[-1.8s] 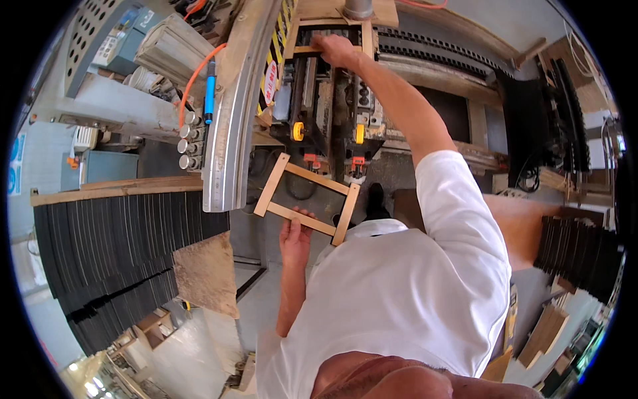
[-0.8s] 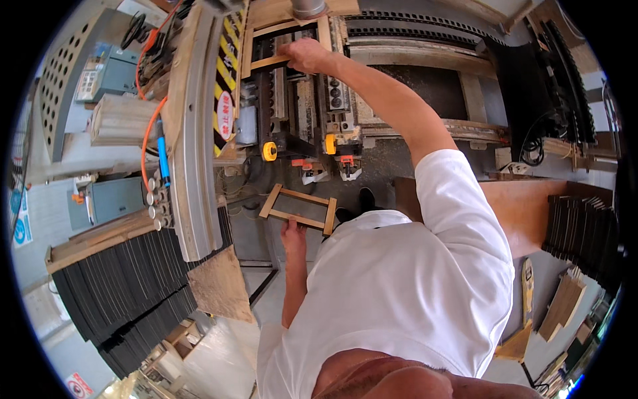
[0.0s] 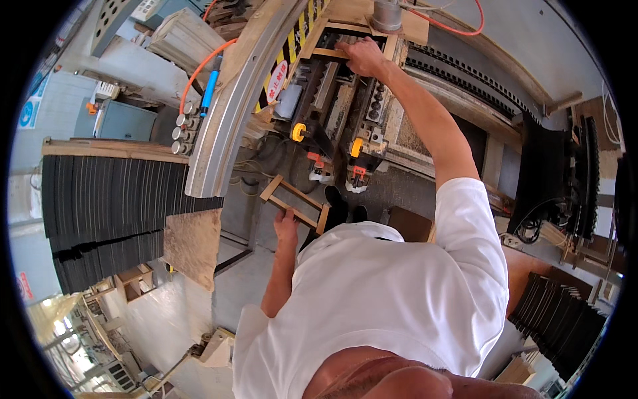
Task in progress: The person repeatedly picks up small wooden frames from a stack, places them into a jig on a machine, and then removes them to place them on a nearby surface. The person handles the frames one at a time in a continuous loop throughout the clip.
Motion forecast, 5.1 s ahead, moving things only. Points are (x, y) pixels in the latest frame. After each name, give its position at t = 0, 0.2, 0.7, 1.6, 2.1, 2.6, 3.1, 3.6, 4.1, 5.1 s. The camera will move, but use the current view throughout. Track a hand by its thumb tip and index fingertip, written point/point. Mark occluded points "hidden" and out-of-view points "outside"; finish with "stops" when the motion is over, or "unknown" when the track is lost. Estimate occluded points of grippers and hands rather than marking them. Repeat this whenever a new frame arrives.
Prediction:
small wooden frame: (295, 203) (287, 206) (194, 252) (189, 250) (204, 220) (202, 220) stops
tall stack of black-edged wooden frames: (556, 319) (556, 319) (556, 319) (556, 319) (556, 319) (556, 319) (556, 319) (556, 319) (545, 320) (501, 326)
left hand: (290, 208)/(292, 207) (286, 209)/(289, 208) (205, 250)/(207, 239) (193, 251)/(195, 249) (206, 222)/(207, 220) (198, 217)/(200, 217) (269, 229)/(272, 223) (479, 258)/(485, 244) (528, 276)/(540, 270) (466, 255)/(476, 250)
right hand: (356, 59)/(339, 44) (355, 61)/(339, 46) (355, 61)/(343, 42) (340, 202)/(339, 197) (380, 269)/(377, 269) (358, 272)/(360, 272) (415, 306)/(420, 302) (510, 332)/(507, 323) (522, 331)/(527, 318) (468, 328)/(475, 313)

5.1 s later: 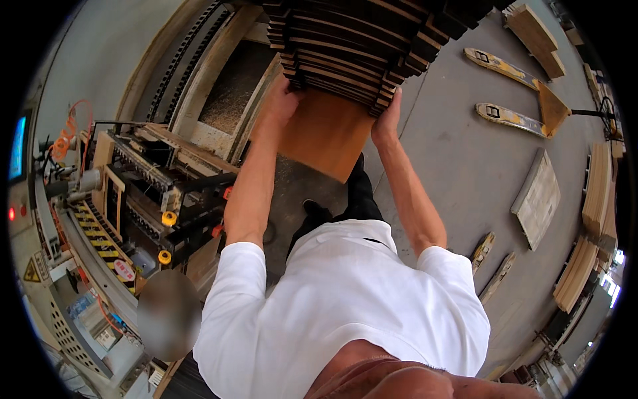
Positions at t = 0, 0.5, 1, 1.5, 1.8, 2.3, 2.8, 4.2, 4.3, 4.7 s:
small wooden frame: (113, 202) (113, 202) (113, 202) (113, 202) (130, 215) (137, 236) (187, 273) (234, 282) (236, 282) (240, 272)
small wooden frame: hidden hidden hidden (103, 227) (128, 208) (137, 215) (122, 205) stops
tall stack of black-edged wooden frames: (359, 45) (323, 42) stops
left hand: (303, 93)/(301, 78) (272, 120)/(260, 107) (221, 227)/(218, 220) (124, 204)/(132, 199) (146, 211)/(149, 204) (157, 227)/(155, 224) (217, 278)/(210, 272) (250, 290)/(248, 285) (251, 289)/(251, 283) (251, 282)/(252, 278)
right hand: (400, 90)/(382, 78) (469, 68)/(467, 64) unknown

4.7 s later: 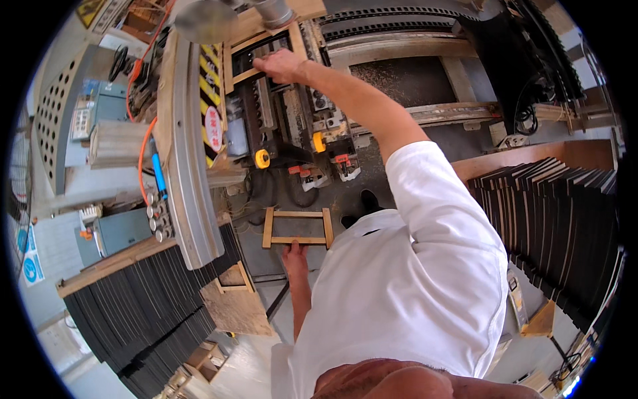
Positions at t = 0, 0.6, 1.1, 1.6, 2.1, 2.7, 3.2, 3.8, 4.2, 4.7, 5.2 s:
small wooden frame: (298, 227) (292, 221) (270, 261) (249, 300) (235, 277) (229, 281) stops
small wooden frame: (264, 57) (261, 57) (266, 50) (266, 50) (266, 50) (266, 50) (266, 50) (266, 50) (266, 50) (279, 75) (273, 94)
small wooden frame: hidden hidden hidden hidden hidden hidden hidden hidden (463, 234) (296, 101) (262, 95)
left hand: (294, 241)/(295, 237) (295, 234)/(296, 231) (281, 265)/(280, 261) (255, 304)/(255, 302) (238, 283)/(238, 283) (254, 269)/(247, 270) (244, 269)/(237, 270) (301, 166)/(298, 160) (264, 69)/(274, 72) (276, 94)/(282, 90) (280, 113)/(280, 105)
right hand: (271, 74)/(261, 64) (269, 75)/(263, 66) (273, 65)/(265, 58) (264, 59)/(264, 47) (338, 194)/(336, 193) (349, 216)/(348, 208) (602, 223)/(608, 226) unknown

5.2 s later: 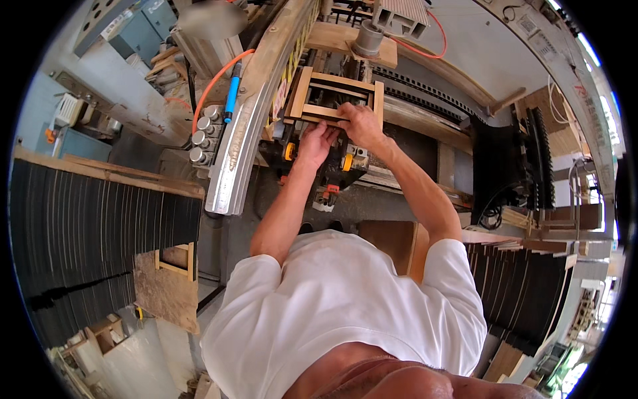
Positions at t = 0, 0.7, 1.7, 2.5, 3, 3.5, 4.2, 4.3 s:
small wooden frame: (330, 104) (301, 200) (270, 228) (251, 252) (188, 284) (176, 256) stops
small wooden frame: (338, 99) (335, 70) stops
left hand: (324, 122)/(326, 116) (287, 227)/(287, 215) (264, 240)/(264, 236) (254, 258)/(252, 255) (192, 293)/(191, 289) (175, 264)/(175, 262) (245, 251)/(245, 245) (251, 248)/(251, 242)
right hand: (344, 123)/(344, 113) (333, 90)/(331, 81) (333, 86)/(330, 76) (339, 83)/(335, 72) (340, 76)/(344, 65) (323, 164)/(325, 157) (444, 234)/(454, 225) (476, 238)/(487, 229)

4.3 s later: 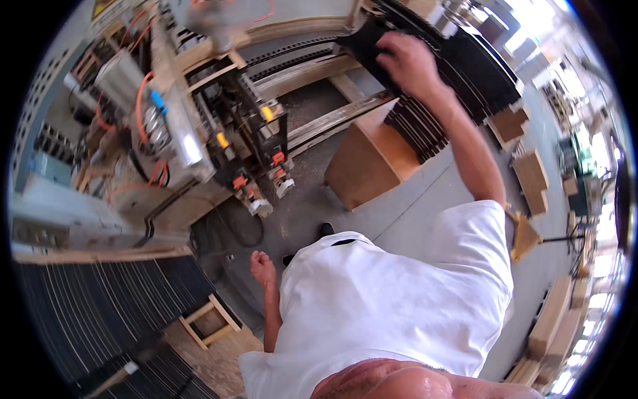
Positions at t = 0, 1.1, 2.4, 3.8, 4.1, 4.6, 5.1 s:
small wooden frame: (211, 68) (211, 68) (226, 95) (250, 213) (257, 205) (266, 200) (265, 213)
small wooden frame: hidden (407, 60) (232, 73) (216, 69) stops
left hand: (260, 256)/(256, 253) (227, 98)/(228, 103) (236, 115)/(234, 113) (255, 235)/(254, 233) (261, 227)/(260, 226) (272, 221)/(270, 221) (270, 225)/(270, 227)
right hand: (383, 65)/(383, 54) (424, 102)/(425, 93) (244, 93)/(239, 88) (222, 88)/(217, 82) (221, 88)/(217, 82) stops

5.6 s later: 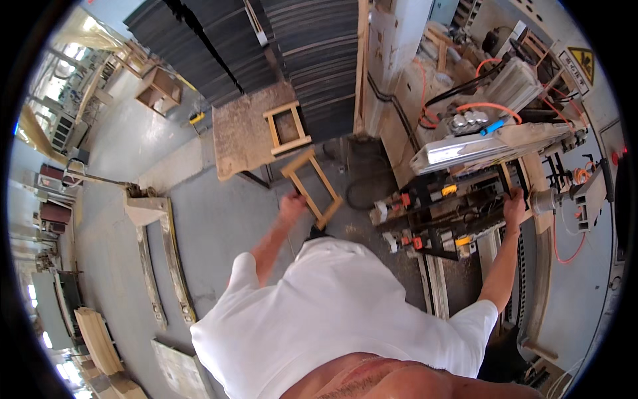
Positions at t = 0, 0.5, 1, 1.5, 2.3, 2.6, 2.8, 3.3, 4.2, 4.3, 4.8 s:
small wooden frame: (312, 188) (269, 128) (290, 127) stops
small wooden frame: (513, 185) (513, 185) (513, 185) (513, 185) (513, 185) (513, 185) (513, 185) (506, 203) (482, 220) (473, 227) (439, 230)
small wooden frame: hidden hidden hidden hidden outside outside (480, 364) (513, 259) (511, 196) stops
left hand: (304, 195)/(306, 194) (261, 134)/(264, 133) (280, 135)/(275, 132) (303, 180)/(306, 180) (409, 220)/(411, 218) (476, 202)/(474, 202) (504, 190)/(495, 193) (488, 199)/(486, 202) (451, 213)/(456, 209) (439, 219)/(445, 215) (402, 225)/(409, 221)
right hand: (507, 194)/(514, 190) (459, 218)/(461, 217) (393, 259)/(394, 259) (451, 344)/(464, 344) outside outside (437, 383)/(445, 385) (491, 276)/(495, 276) (498, 209)/(502, 204) (498, 206)/(502, 200) (501, 203)/(509, 199)

